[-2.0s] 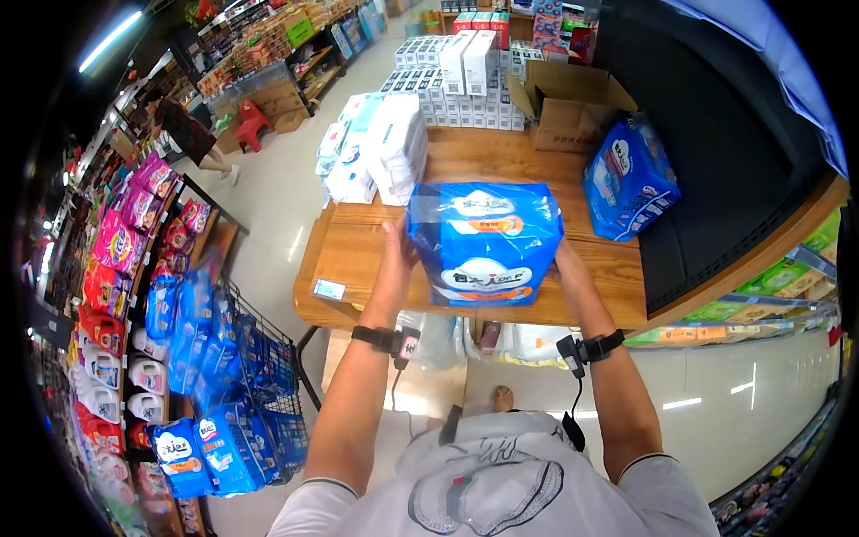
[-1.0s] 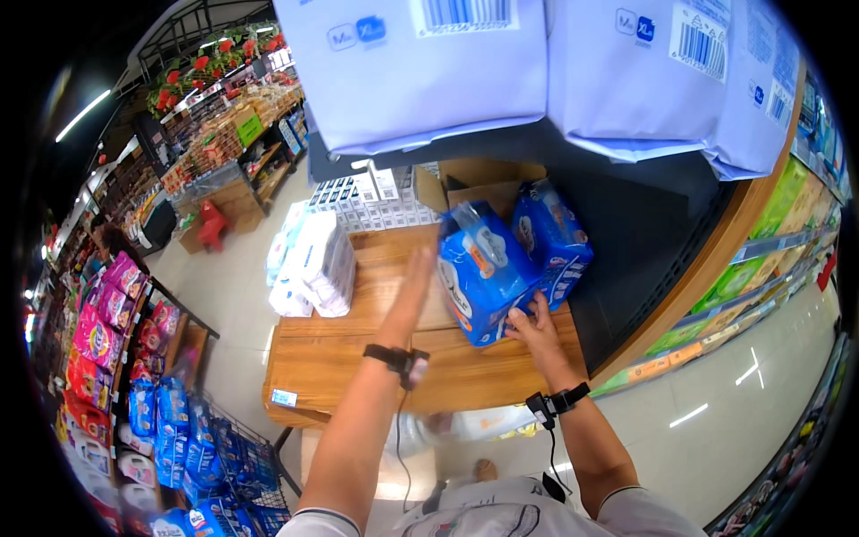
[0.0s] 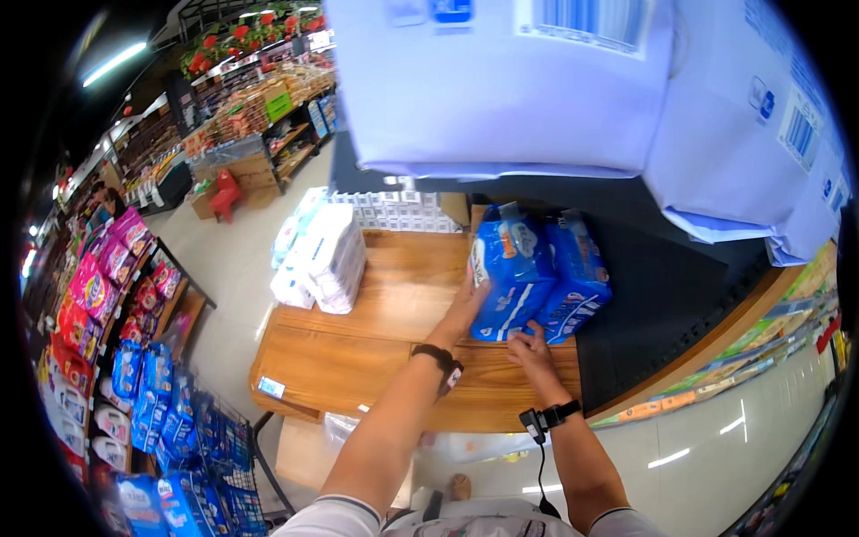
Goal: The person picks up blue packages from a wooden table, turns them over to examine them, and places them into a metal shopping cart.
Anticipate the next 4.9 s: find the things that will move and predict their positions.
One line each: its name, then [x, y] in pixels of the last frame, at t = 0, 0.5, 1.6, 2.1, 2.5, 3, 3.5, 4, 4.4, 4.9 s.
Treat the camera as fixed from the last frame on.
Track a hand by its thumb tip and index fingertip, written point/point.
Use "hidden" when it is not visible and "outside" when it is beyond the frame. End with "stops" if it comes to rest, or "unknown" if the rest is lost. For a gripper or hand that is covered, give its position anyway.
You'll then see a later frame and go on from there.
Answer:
blue Dr.P XL care pad package: [192, 506] [192, 506] [192, 506] [192, 506] [196, 512] [199, 502] [211, 472] [232, 448] [240, 437] [213, 427]
left hand: [489, 279]/[487, 265] [375, 367]/[377, 356] unknown
right hand: [510, 336]/[526, 322] [428, 389]/[423, 389] [252, 479]/[255, 481] [233, 498]/[241, 500] [204, 511]/[220, 510] [193, 488]/[201, 481] [203, 464]/[211, 449] [223, 443]/[235, 425] [234, 431]/[244, 410] [200, 475]/[195, 427]

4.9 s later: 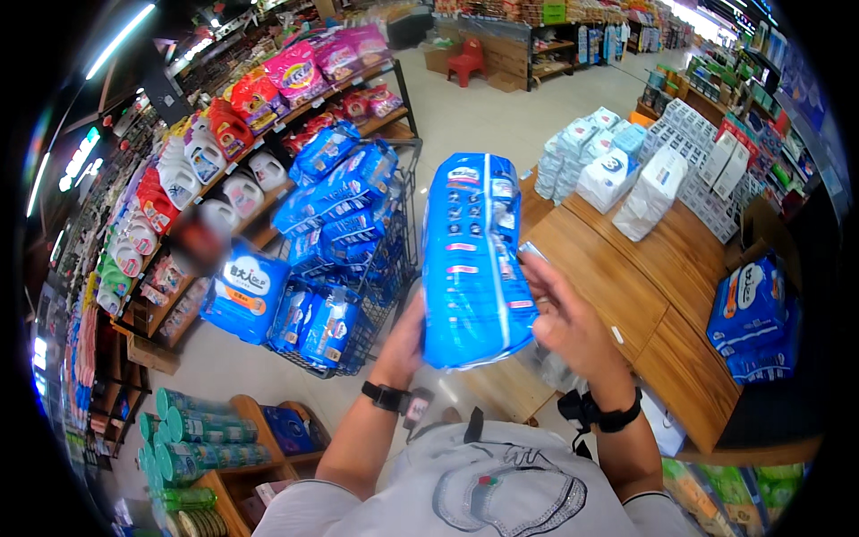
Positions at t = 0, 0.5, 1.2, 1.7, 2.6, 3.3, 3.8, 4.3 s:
blue Dr.P XL care pad package: [476, 262] [382, 262] [371, 270] [376, 272] [366, 293] [407, 283] [448, 292] [500, 280]
left hand: [430, 290]/[452, 281] [386, 293]/[427, 275] [382, 281]/[422, 255] [388, 291]/[423, 269] [375, 314]/[406, 298] [372, 297]/[395, 282] [378, 287]/[375, 259] [403, 286]/[410, 252]
right hand: [536, 324]/[526, 260] [487, 335]/[473, 304] [447, 311]/[428, 279] [449, 316]/[425, 291] [447, 361]/[431, 346] [461, 322]/[458, 269] [511, 292]/[493, 280] [558, 279]/[520, 273]

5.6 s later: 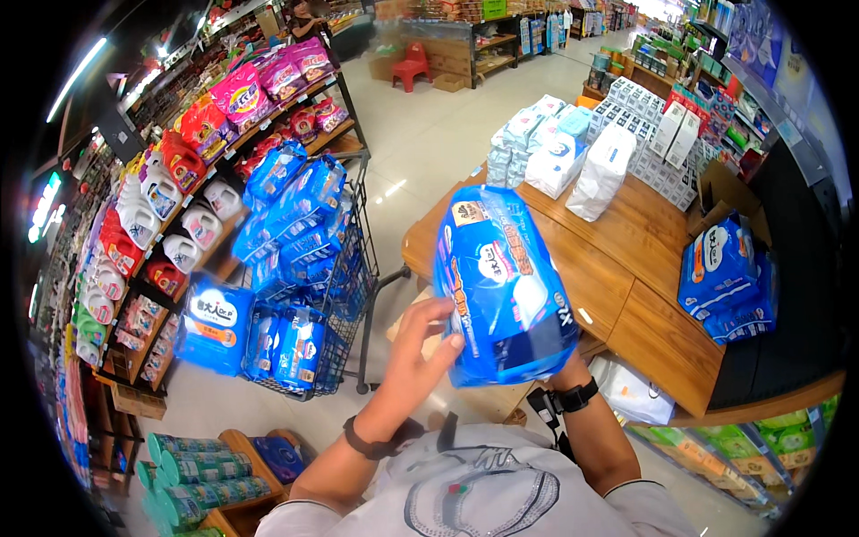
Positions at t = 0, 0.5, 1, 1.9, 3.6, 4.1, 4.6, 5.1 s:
blue Dr.P XL care pad package: [505, 286] [516, 290] [596, 291] [626, 274] [635, 259] [659, 259] [702, 237] [694, 236]
left hand: [460, 342]/[455, 305] [464, 339]/[462, 304] [534, 327]/[542, 291] [584, 333]/[578, 297] [594, 291]/[580, 271] [624, 283]/[609, 264] [674, 277]/[668, 234] [664, 265]/[668, 237]
right hand: [538, 301]/[520, 281] [533, 314]/[536, 279] [608, 299]/[602, 279] [654, 246]/[635, 241] [631, 318]/[639, 283] [642, 308]/[641, 288] [680, 282]/[687, 272] [665, 291]/[679, 282]

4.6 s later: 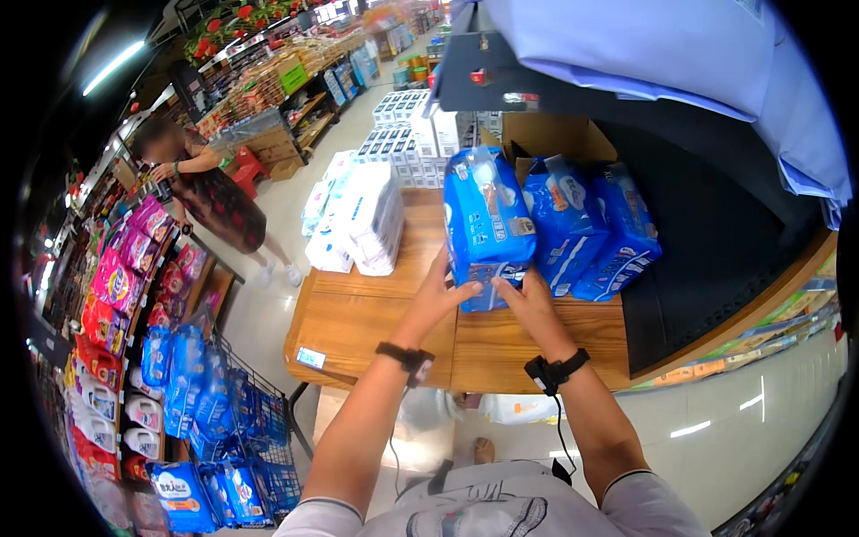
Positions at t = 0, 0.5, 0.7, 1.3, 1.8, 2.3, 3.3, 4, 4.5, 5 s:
blue Dr.P package with orange stripe: [184, 495] [184, 495] [184, 495] [184, 495] [181, 494] [192, 490] [203, 478] [236, 451] [241, 453] [241, 460]
left hand: [481, 288]/[460, 243] [486, 268]/[476, 236] [477, 282]/[467, 253] [303, 450]/[294, 441] [173, 511]/[160, 511] [178, 500]/[175, 505] [167, 502]/[174, 506] [182, 474]/[196, 466] [185, 477]/[198, 469] [191, 483]/[191, 466]
right hand: [499, 284]/[509, 263] [506, 289]/[523, 267] [506, 309]/[509, 293] [373, 409]/[372, 404] [298, 458]/[300, 453] [291, 468]/[295, 464] [205, 454]/[213, 451] [237, 414]/[238, 422] [245, 415]/[242, 425] [239, 423]/[241, 426]

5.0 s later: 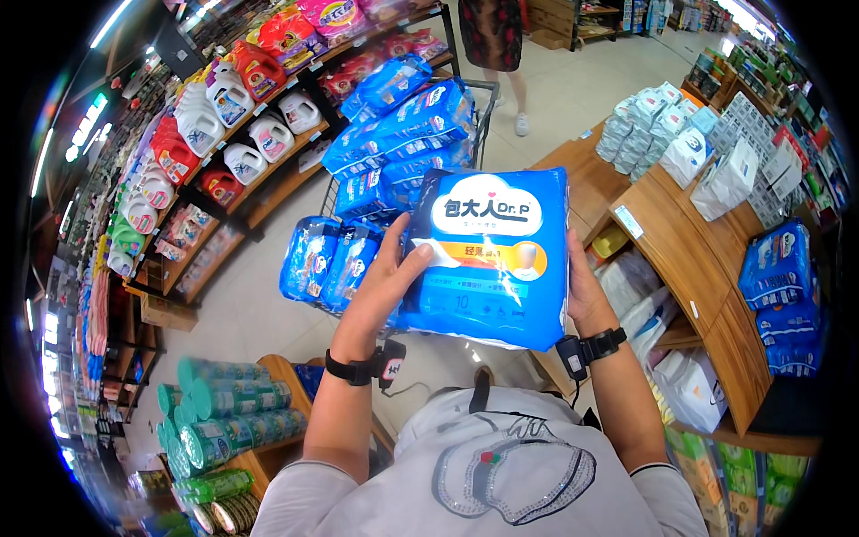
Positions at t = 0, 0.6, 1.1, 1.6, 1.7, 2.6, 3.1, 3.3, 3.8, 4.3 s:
blue Dr.P package with orange stripe: [483, 256] [537, 255] [536, 255] [510, 258] [509, 258] [438, 217] [476, 215] [470, 219] [480, 221] [478, 223]
left hand: [427, 245]/[410, 219] [457, 240]/[443, 220] [453, 234]/[448, 217] [440, 232]/[444, 219] [442, 234]/[443, 220] [415, 251]/[452, 235] [372, 217]/[405, 210] [376, 221]/[407, 215] [396, 237]/[410, 226] [393, 237]/[410, 229]
right hand: [571, 226]/[531, 225] [588, 234]/[545, 226] [594, 238]/[552, 233] [595, 236]/[554, 232] [594, 235]/[554, 232] [555, 230]/[526, 222] [549, 235]/[509, 229] [542, 238]/[514, 232] [551, 237]/[528, 233] [552, 236]/[529, 234]

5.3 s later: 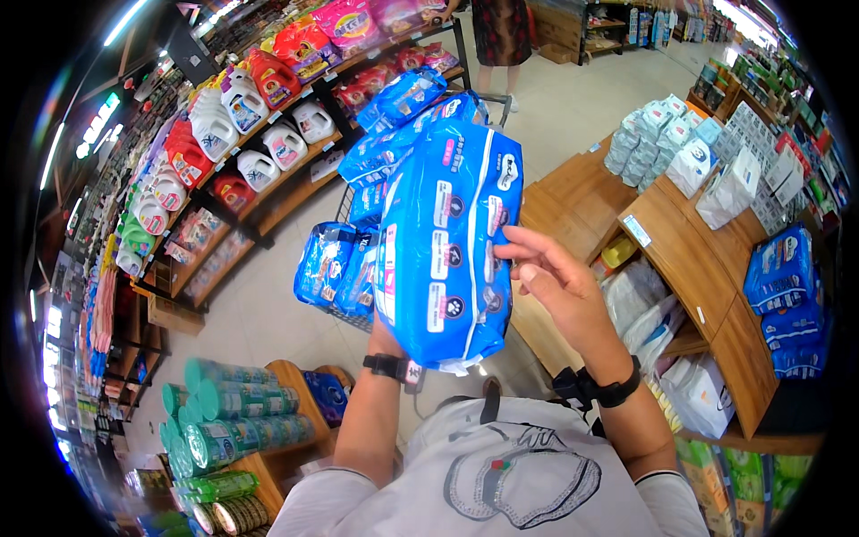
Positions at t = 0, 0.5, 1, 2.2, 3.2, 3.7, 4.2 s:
blue Dr.P package with orange stripe: [448, 244] [467, 265] [472, 253] [529, 270] [554, 235] [507, 223] [576, 264]
left hand: [391, 256]/[427, 239] [402, 278]/[412, 248] [408, 284]/[411, 260] [452, 217]/[465, 226] [473, 214]/[474, 190] [470, 256]/[494, 246] [524, 253]/[514, 227]
right hand: [527, 268]/[511, 229] [529, 301]/[528, 238] [521, 325]/[524, 253] [584, 254]/[555, 256] [597, 250]/[568, 240] [604, 243]/[585, 239] [628, 256]/[593, 249]

